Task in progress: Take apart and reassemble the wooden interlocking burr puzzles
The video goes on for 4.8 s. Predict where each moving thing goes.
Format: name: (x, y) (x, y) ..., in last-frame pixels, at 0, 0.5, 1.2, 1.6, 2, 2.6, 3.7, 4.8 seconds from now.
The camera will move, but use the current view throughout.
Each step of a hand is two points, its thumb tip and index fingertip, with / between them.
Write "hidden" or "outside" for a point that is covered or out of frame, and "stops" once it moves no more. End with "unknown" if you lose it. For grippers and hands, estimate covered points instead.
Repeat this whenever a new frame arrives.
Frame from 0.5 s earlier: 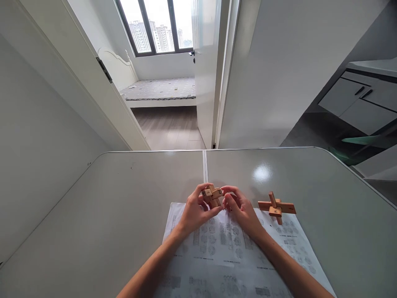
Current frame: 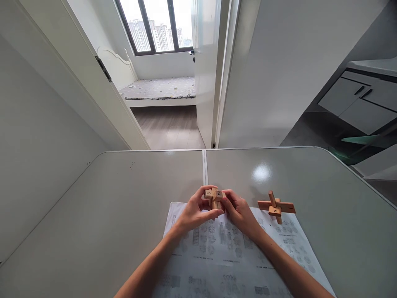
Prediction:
small light wooden burr puzzle: (215, 198) (215, 199) (221, 205) (222, 204) (236, 180) (250, 178) stops
left hand: (223, 212)/(218, 193) (224, 215)/(220, 194) (229, 221)/(224, 195) (229, 219)/(224, 194) (220, 202)/(219, 198) (220, 202)/(220, 202) stops
right hand: (222, 197)/(219, 201) (223, 198)/(223, 209) (228, 196)/(236, 212) (229, 194)/(236, 213) (238, 184)/(233, 196) (248, 179)/(243, 187) (237, 185)/(237, 194) (230, 190)/(229, 200)

